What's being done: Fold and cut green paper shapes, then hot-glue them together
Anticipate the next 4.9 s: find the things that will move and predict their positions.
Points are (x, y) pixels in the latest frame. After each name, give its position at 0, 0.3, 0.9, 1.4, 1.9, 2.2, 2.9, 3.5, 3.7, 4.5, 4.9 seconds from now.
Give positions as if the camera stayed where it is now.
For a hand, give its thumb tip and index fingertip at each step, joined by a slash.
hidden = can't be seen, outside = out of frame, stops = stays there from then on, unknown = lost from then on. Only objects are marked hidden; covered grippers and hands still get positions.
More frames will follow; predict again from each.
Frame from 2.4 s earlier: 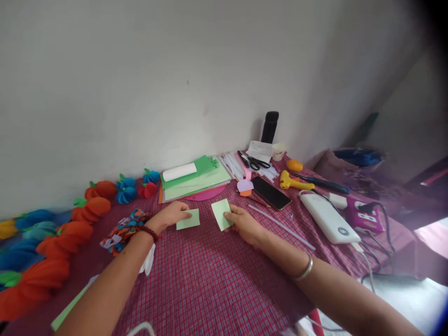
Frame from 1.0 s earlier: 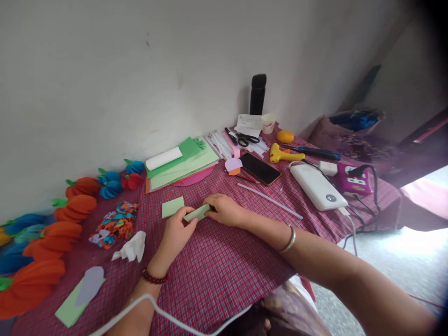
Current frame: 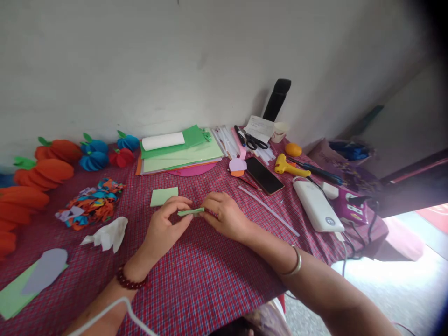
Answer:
light green paper stack: (191, 212) (192, 210) (195, 213) (197, 214) (193, 215) (196, 225) (197, 208) (195, 209) stops
left hand: (191, 214)/(191, 212) (190, 212)/(187, 206) (193, 214)/(196, 214) (187, 214)/(194, 213) (188, 212)/(189, 208) (196, 219)/(195, 224) (188, 212)/(182, 221) (192, 211)/(193, 210) (191, 210)/(194, 205) (189, 212)/(189, 212) (192, 211)/(191, 210)
right hand: (200, 213)/(201, 215) (202, 212)/(202, 214) (207, 212)/(203, 216) (210, 213)/(203, 214) (200, 220)/(201, 218) (202, 222)/(203, 221) (208, 208)/(209, 209) (206, 214)/(208, 215) (203, 212)/(205, 211) (225, 185)/(221, 174) (243, 162)/(242, 154)

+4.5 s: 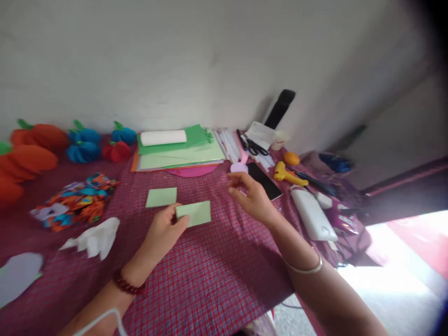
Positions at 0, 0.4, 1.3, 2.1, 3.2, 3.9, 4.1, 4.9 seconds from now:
light green paper stack: (194, 214) (195, 214) (195, 212) (193, 210) (189, 209) (185, 205) (187, 203) (188, 203)
orange paper template: (239, 177) (239, 177) (239, 177) (237, 173) (218, 198) (197, 205) (193, 214) (192, 210)
small lilac paper cutout: (239, 168) (239, 168) (242, 163) (229, 160) stops
left hand: (190, 216)/(190, 215) (193, 215)/(191, 213) (191, 214)/(191, 214) (188, 212)/(191, 208) (187, 210)/(188, 205) (186, 211)/(187, 207) (188, 214)/(189, 209) (183, 206)/(184, 212)
right hand: (230, 189)/(227, 178) (246, 167)/(245, 159) (245, 163)/(245, 165) (242, 182)/(232, 168) (220, 196)/(221, 196) (207, 204)/(208, 206) (202, 212)/(203, 214) (202, 208)/(203, 210)

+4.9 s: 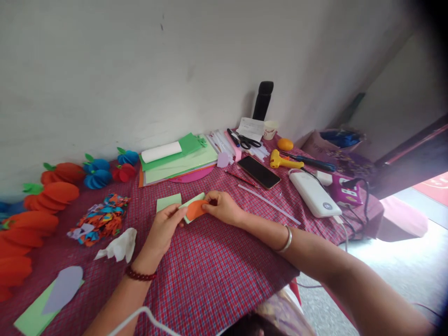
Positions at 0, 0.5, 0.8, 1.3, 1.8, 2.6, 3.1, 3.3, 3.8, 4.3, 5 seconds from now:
left hand: (186, 208)/(189, 213) (185, 209)/(185, 210) (188, 211)/(189, 215) (189, 213)/(190, 216) (190, 213)/(191, 215) (188, 210)/(188, 220) (193, 215)/(192, 216) (191, 215)/(191, 217) (191, 214)/(189, 216) (192, 216)/(191, 218) (183, 207)/(188, 211)
right hand: (205, 207)/(205, 209) (210, 198)/(210, 201) (206, 206)/(202, 204) (205, 208)/(203, 207) (204, 212)/(201, 208) (202, 209)/(202, 213) (203, 210)/(203, 214) (204, 204)/(200, 199) (213, 213)/(213, 211) stops

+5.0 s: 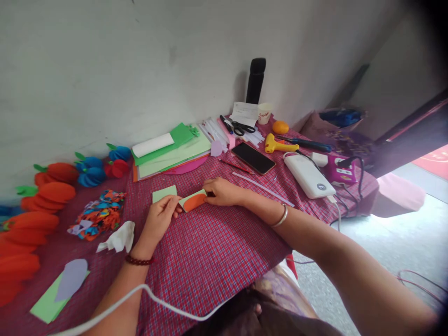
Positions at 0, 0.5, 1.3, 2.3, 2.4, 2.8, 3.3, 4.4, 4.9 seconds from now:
light green paper stack: (192, 197) (192, 197) (193, 196) (185, 192) (187, 196) (193, 195) (192, 194) (189, 205) (190, 211)
orange paper template: (195, 203) (195, 202) (195, 201) (184, 199) (188, 202) (192, 201) (191, 198) (191, 210) (196, 214)
left hand: (176, 198)/(183, 202) (185, 205)/(184, 206) (186, 206)/(186, 206) (179, 201)/(175, 204) (183, 203)/(179, 206) (191, 206)/(188, 208) (192, 204)/(193, 205) (194, 213)/(195, 209) (196, 217)/(193, 218)
right hand: (206, 200)/(209, 200) (205, 201)/(210, 200) (206, 200)/(209, 200) (193, 204)/(195, 206) (194, 203)/(195, 204) (194, 205)/(194, 204) (193, 203)/(195, 203) (199, 212)/(202, 213) (201, 215)/(204, 214)

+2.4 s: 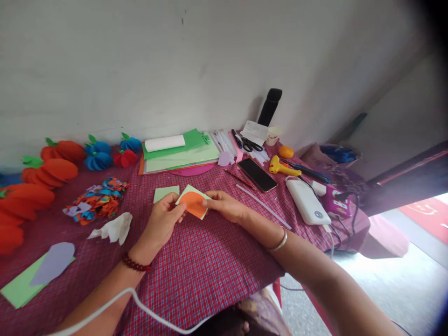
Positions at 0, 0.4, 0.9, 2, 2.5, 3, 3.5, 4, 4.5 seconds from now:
light green paper stack: (194, 198) (199, 198) (198, 196) (192, 207) (192, 213) (184, 198) (174, 194) (171, 198) (155, 193)
orange paper template: (193, 203) (197, 203) (196, 200) (193, 213) (196, 217) (187, 204) (177, 197) (171, 200) (158, 197)
black-handled scissors: (246, 144) (246, 144) (246, 144) (246, 144) (246, 144) (246, 144) (246, 143) (254, 137) (218, 190)
left hand: (188, 203)/(183, 206) (196, 208)/(192, 209) (196, 207)/(196, 208) (195, 215)/(196, 212) (197, 220)/(193, 221) (183, 208)/(181, 199) (178, 198)/(178, 194) (173, 201)/(171, 198) (160, 198)/(155, 192)
right hand: (201, 205)/(199, 207) (199, 208)/(198, 207) (198, 206)/(198, 206) (201, 216)/(203, 217) (201, 219)/(204, 219) (245, 170)/(242, 166) (250, 148)/(253, 142) (253, 142)/(258, 139) (224, 203)/(210, 189)

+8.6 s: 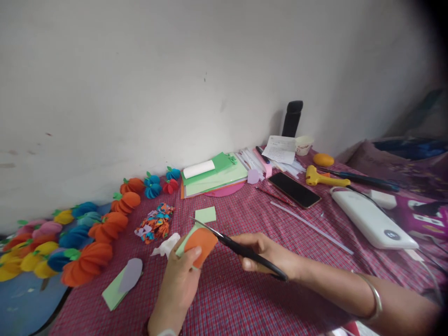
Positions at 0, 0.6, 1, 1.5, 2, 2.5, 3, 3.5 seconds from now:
light green paper stack: (195, 243) (197, 246) (204, 242) (217, 244) (222, 245) (220, 245) stops
orange paper template: (201, 245) (204, 251) (210, 250) (223, 251) (227, 251) (226, 251) stops
black-handled scissors: (231, 244) (242, 250) (253, 249) (254, 248) (258, 249) (256, 250) stops
left hand: (199, 246)/(198, 239) (206, 252)/(202, 238) (209, 251)/(207, 233) (221, 250)/(216, 235) (227, 251)/(229, 240) (227, 252)/(229, 240) (226, 253)/(228, 239) (222, 254)/(217, 236)
right hand: (244, 270)/(222, 251) (263, 285)/(232, 256) (274, 282)/(244, 259) (280, 277)/(248, 258) (280, 280)/(248, 253) (279, 281)/(248, 257) stops

